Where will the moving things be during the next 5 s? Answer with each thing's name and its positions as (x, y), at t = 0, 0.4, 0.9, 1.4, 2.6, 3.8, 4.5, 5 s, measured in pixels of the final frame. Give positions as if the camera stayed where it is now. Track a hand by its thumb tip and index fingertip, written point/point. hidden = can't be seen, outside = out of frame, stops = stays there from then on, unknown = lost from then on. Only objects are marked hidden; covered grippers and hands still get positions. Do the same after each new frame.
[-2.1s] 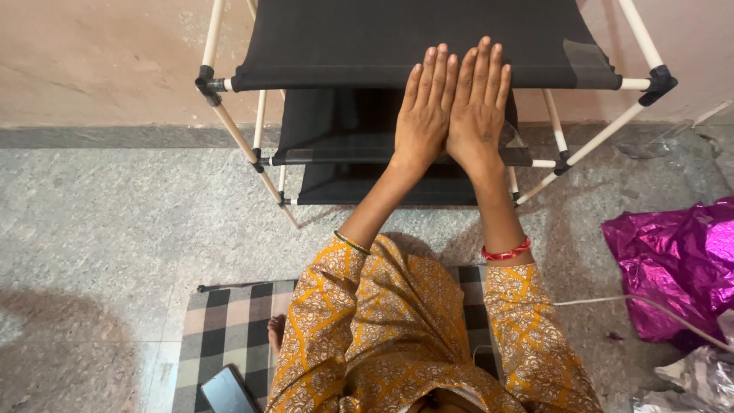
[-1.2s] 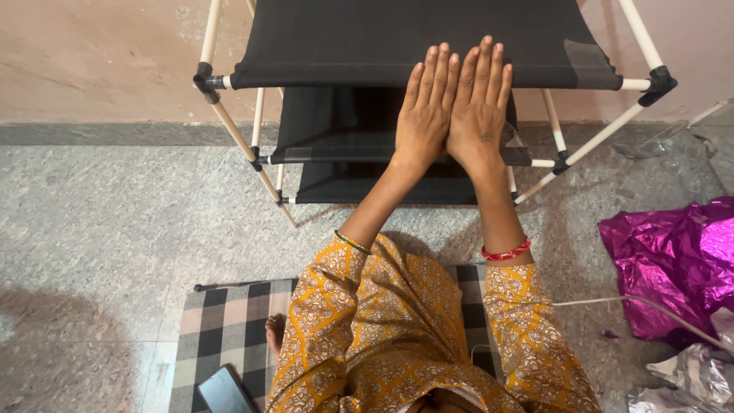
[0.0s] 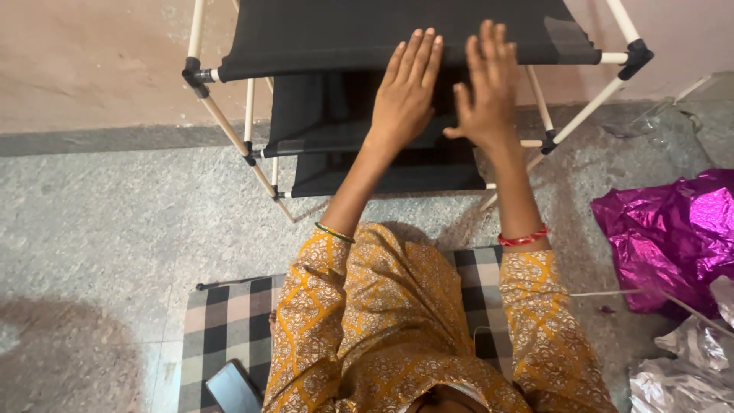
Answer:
black fabric shelf panel with two white rods: (401, 25) (401, 25) (401, 25) (403, 11) (396, 21) (385, 28) (376, 32) (373, 38)
black plastic corner connector: (637, 56) (637, 56) (637, 56) (652, 58) (660, 60) hidden hidden hidden
left hand: (419, 96)/(434, 41) (445, 67)/(444, 40) (448, 57)/(456, 35) (642, 67)/(649, 43) (623, 77)/(619, 68) (184, 99)/(199, 110) (185, 102)/(191, 94) (187, 102)/(197, 96)
right hand: (460, 82)/(474, 37) (626, 84)/(682, 48) (640, 75)/(673, 46) (636, 54)/(669, 44) (646, 57)/(690, 45) (215, 117)/(203, 100) (202, 111)/(222, 111) (201, 113)/(226, 109)

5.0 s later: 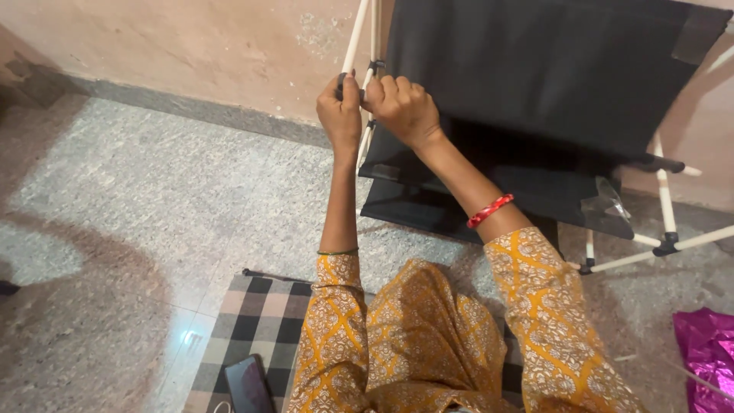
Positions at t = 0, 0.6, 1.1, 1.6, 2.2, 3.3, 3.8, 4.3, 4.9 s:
black fabric shelf panel with two white rods: (533, 75) (527, 75) (525, 76) (527, 74) (551, 98) (572, 107) (574, 108) (575, 109) (564, 121)
left hand: (348, 76)/(355, 74) (350, 76)/(356, 76) (352, 75)/(359, 76) (359, 79)/(365, 80) (315, 70)/(327, 75) outside outside (596, 43)/(594, 18) (583, 55)/(575, 43)
right hand: (360, 91)/(384, 95) (361, 93)/(386, 96) (365, 97)/(389, 96) (365, 99)/(390, 98) (384, 136)/(393, 131) outside unknown

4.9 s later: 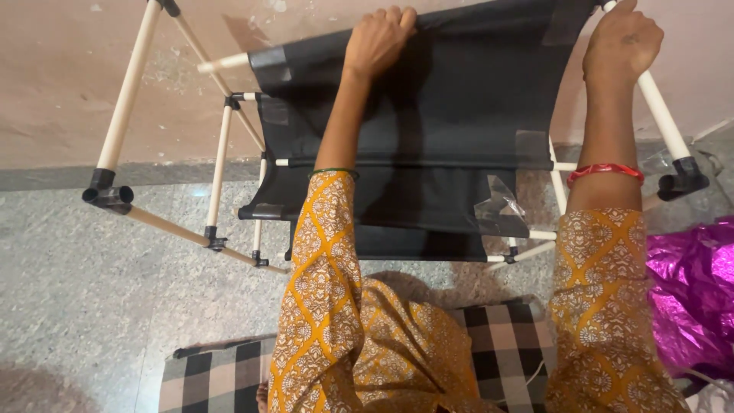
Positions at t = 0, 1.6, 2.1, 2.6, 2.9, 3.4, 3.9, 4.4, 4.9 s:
black fabric shelf panel with two white rods: (424, 98) (423, 286) outside outside (256, 386) (249, 336) (255, 321) (272, 304) (306, 376)
left hand: (412, 27)/(400, 17) (386, 152)/(388, 135) (365, 261)/(370, 238) (267, 292)/(275, 268) (294, 281)/(302, 280) (304, 284)/(310, 278) (346, 297)/(307, 285) (320, 306)/(298, 295) (346, 337)/(322, 317)
right hand: (601, 53)/(628, 17) (540, 246)/(571, 222) unknown

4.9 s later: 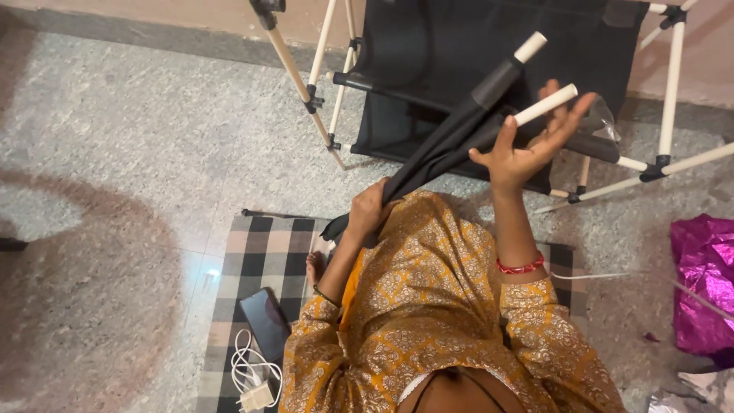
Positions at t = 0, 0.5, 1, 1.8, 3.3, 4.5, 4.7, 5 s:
black fabric shelf panel with two white rods: (442, 149) (417, 180) (237, 296) (251, 180) stops
left hand: (403, 201)/(388, 176) (391, 218)/(372, 191) (262, 278)/(242, 271) (301, 147)/(271, 136) (288, 14)/outside (314, 39)/(303, 29) (301, 38)/(313, 38) (317, 30)/(306, 35)
right hand: (516, 117)/(587, 105) (497, 132)/(519, 109) (497, 138)/(519, 118) (493, 148)/(503, 132) (268, 10)/outside outside outside outside

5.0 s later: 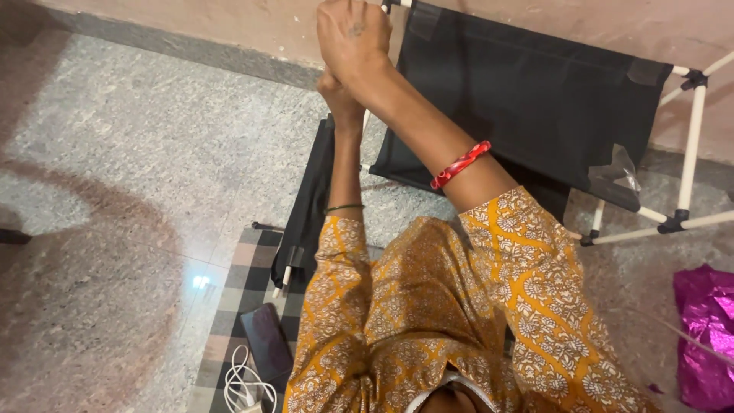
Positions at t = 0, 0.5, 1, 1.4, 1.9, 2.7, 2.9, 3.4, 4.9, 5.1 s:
left hand: (361, 60)/(350, 64) (351, 59)/(352, 57) (345, 47)/(351, 60) (338, 33)/(347, 49) (343, 15)/(337, 12) outside outside outside outside outside
right hand: (332, 24)/(341, 20) (328, 17)/(336, 24) (426, 55)/(444, 28) outside outside outside outside outside outside outside

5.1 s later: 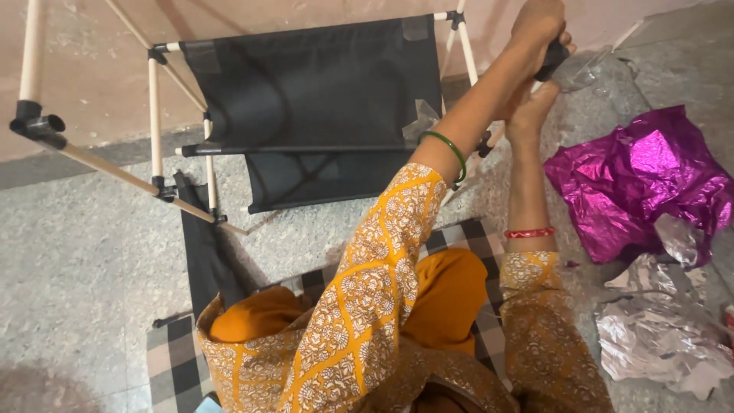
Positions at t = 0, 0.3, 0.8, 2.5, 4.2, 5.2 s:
black plastic corner connector: (554, 57) (571, 15) (503, 53) hidden hidden hidden
white plastic rod: (531, 1) (516, 3) (493, 6) hidden outside (539, 40)
left hand: (562, 5)/(561, 14) outside/(563, 8) (513, 10)/(508, 27) (454, 47)/(440, 21) outside unknown
right hand: (518, 67)/(519, 71) (508, 84)/(508, 95) (545, 84)/(508, 78) (340, 250)/(341, 234) (525, 53)/(523, 58) (552, 149)/(545, 155)

